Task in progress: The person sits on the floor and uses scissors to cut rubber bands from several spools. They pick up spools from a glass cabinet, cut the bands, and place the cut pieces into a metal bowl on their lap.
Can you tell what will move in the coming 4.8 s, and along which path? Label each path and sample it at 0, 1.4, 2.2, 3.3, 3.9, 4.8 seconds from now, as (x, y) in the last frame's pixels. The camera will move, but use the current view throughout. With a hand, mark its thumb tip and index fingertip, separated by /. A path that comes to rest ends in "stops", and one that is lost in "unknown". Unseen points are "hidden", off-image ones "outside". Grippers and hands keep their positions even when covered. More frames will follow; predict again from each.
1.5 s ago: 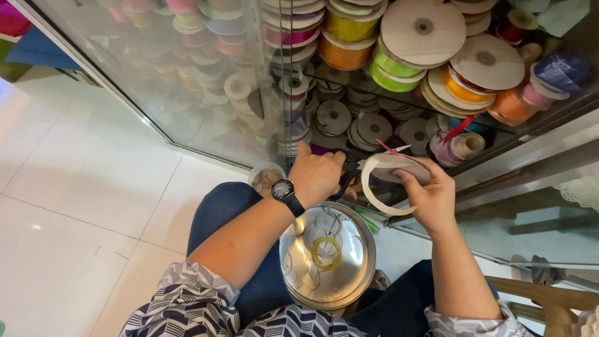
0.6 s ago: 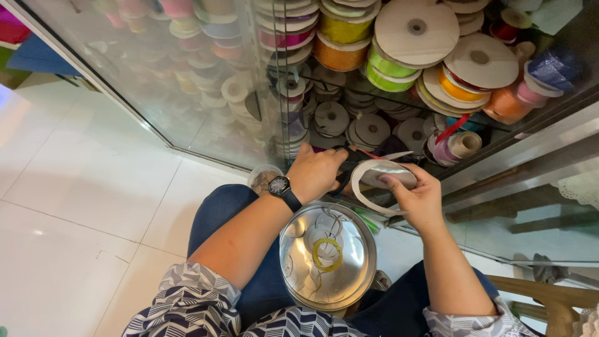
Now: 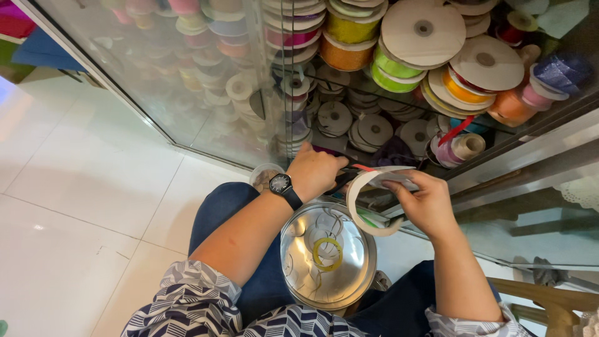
black-handled scissors: (354, 172) (369, 172) (370, 184) (362, 177) (356, 179) (359, 175)
small cardboard spool of red ribbon: (390, 183) (414, 176) (411, 184) (405, 182) (390, 184) (395, 182)
left hand: (328, 178)/(341, 163) (364, 212)/(348, 171) (358, 217)/(350, 180) (334, 174)/(341, 164) (333, 171)/(340, 166) (339, 166)/(348, 162)
right hand: (382, 183)/(386, 175) (399, 180)/(407, 170) (399, 186)/(404, 182) (382, 186)/(394, 182) (366, 191)/(382, 189) (382, 183)/(393, 176)

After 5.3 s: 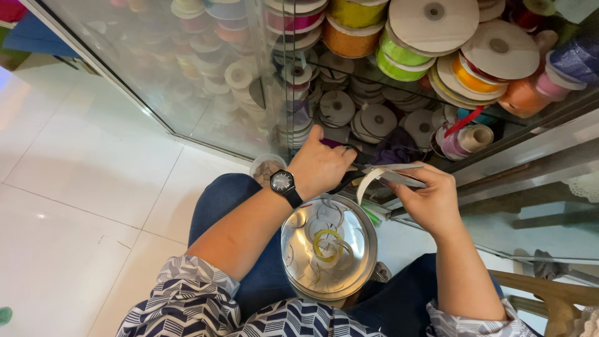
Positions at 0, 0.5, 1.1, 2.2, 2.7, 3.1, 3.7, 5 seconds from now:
small cardboard spool of red ribbon: (401, 178) (407, 173) (409, 177) (407, 171) (413, 172) (407, 172) (407, 176) (416, 176)
left hand: (345, 158)/(350, 155) (335, 165)/(345, 153) (336, 166)/(345, 160) (349, 168)/(354, 158) (344, 166)/(351, 162) (346, 164)/(350, 161) (346, 161)/(351, 160) (342, 169)/(350, 159)
right hand: (381, 177)/(389, 171) (392, 173)/(400, 170) (386, 180)/(395, 173) (390, 171)/(397, 164) (409, 164)/(408, 170) (397, 168)/(402, 168) (392, 173)/(398, 171) (391, 175)/(403, 168)

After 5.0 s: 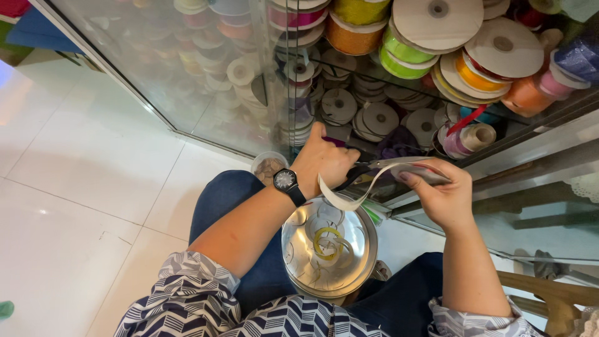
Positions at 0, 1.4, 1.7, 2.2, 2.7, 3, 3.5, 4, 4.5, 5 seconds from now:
black-handled scissors: (370, 166) (370, 172) (370, 176) (355, 135) (370, 143) (378, 161) (377, 169) (382, 173) (378, 172) (381, 176)
small cardboard spool of red ribbon: (417, 173) (406, 180) (409, 181) (397, 175) (410, 167) (425, 166) (422, 170) (424, 170) (418, 174) (420, 174)
left hand: (343, 166)/(351, 156) (356, 163)/(354, 161) (352, 168)/(349, 168) (372, 171)/(369, 157) (386, 182)/(379, 157) (383, 197)/(365, 158) (375, 208)/(355, 172) (379, 207)/(362, 172) (376, 200)/(360, 165) (377, 218)/(355, 180)
right hand: (393, 173)/(405, 165) (388, 178)/(393, 174) (395, 180)/(397, 171) (394, 185)/(403, 164) (411, 160)/(414, 151) (427, 161)/(433, 152) (415, 166)/(428, 157) (423, 168)/(434, 161) (404, 171)/(428, 168) (403, 175)/(426, 167)

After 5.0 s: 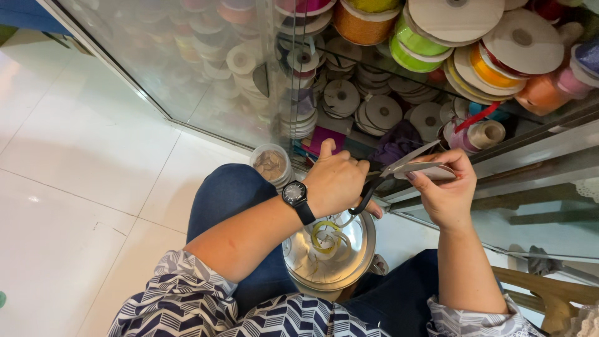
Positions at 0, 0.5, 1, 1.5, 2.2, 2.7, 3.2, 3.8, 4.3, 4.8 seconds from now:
black-handled scissors: (385, 173) (380, 168) (374, 166) (375, 174) (372, 176) (354, 117) (354, 143) (368, 175) stops
small cardboard spool of red ribbon: (425, 172) (425, 171) (415, 172) (407, 179) (411, 179) (410, 161) (414, 154) (415, 170) (416, 174) (411, 176)
left hand: (380, 216)/(358, 176) (374, 199)/(356, 170) (364, 180)/(354, 158) (365, 206)/(356, 162) (355, 176)/(348, 169) (377, 149)/(372, 132) (362, 189)/(340, 163) (367, 213)/(344, 182) (369, 214)/(345, 187) (361, 212)/(343, 181)
right hand: (408, 172)/(432, 164) (412, 171)/(436, 166) (391, 175)/(415, 173) (382, 184)/(400, 179) (385, 187)/(400, 180) (411, 164)/(414, 142) (411, 153)/(415, 147) (400, 174)/(412, 164) (396, 174)/(415, 166) (388, 180)/(405, 172)

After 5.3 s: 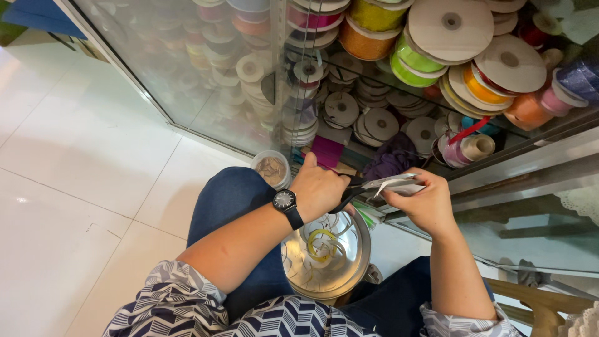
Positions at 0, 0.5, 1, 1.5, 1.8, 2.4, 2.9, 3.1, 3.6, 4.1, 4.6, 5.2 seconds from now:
black-handled scissors: (360, 187) (358, 188) (359, 190) (354, 171) (364, 175) (363, 165) (351, 163) (347, 162) (359, 123) (365, 121) (366, 150) (358, 146)
small cardboard spool of red ribbon: (402, 187) (395, 190) (390, 193) (386, 187) (379, 149) hidden hidden hidden hidden hidden hidden hidden
left hand: (348, 197)/(339, 180) (339, 185)/(336, 187) (344, 207)/(338, 182) (342, 203)/(331, 178) (352, 208)/(347, 175) (341, 180)/(347, 156) (328, 177)/(334, 165) (322, 165)/(328, 158) (337, 125)/(338, 121) (342, 130)/(345, 115) (343, 151)/(352, 138) (351, 175)/(349, 139)
right hand: (383, 197)/(395, 187) (379, 201)/(387, 194) (370, 202)/(379, 199) (373, 193)/(380, 181) (381, 147)/(389, 135) (356, 72)/(356, 81) (364, 215)/(349, 203) (398, 202)/(382, 184) (387, 205)/(380, 193) (373, 188)/(386, 147) (372, 193)/(375, 164) (396, 192)/(374, 168)

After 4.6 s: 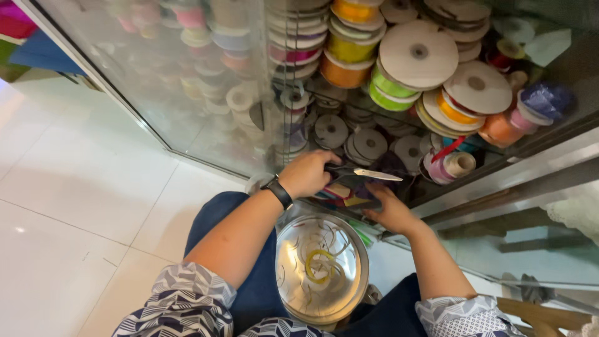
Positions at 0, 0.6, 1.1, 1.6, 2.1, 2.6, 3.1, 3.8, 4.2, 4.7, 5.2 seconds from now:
black-handled scissors: (352, 171) (343, 168) (340, 150) (339, 149) (306, 142) (311, 137) (358, 178) (346, 166) (342, 146) hidden hidden
large flat white ribbon spool: (418, 53) (418, 53) (417, 55) (425, 66) (363, 144) (361, 121) (362, 113) (362, 113) (362, 113) hidden hidden
left hand: (329, 173)/(338, 160) (337, 196)/(334, 161) (351, 175)/(337, 152) (352, 175)/(335, 156) (337, 146)/(321, 127) (339, 148)/(326, 129) (340, 200)/(345, 179) (328, 173)/(325, 170) (321, 137)/(319, 144) (381, 148)/(383, 143) (477, 79)/(464, 89)
right hand: (363, 213)/(364, 183) (383, 210)/(361, 188) (428, 105)/(426, 69) (458, 87)/(453, 76) (380, 155)/(375, 150) (364, 135)/(364, 130) (345, 218)/(362, 155) (353, 256)/(343, 217) (356, 203)/(360, 179) (369, 216)/(355, 174) (371, 210)/(367, 171)

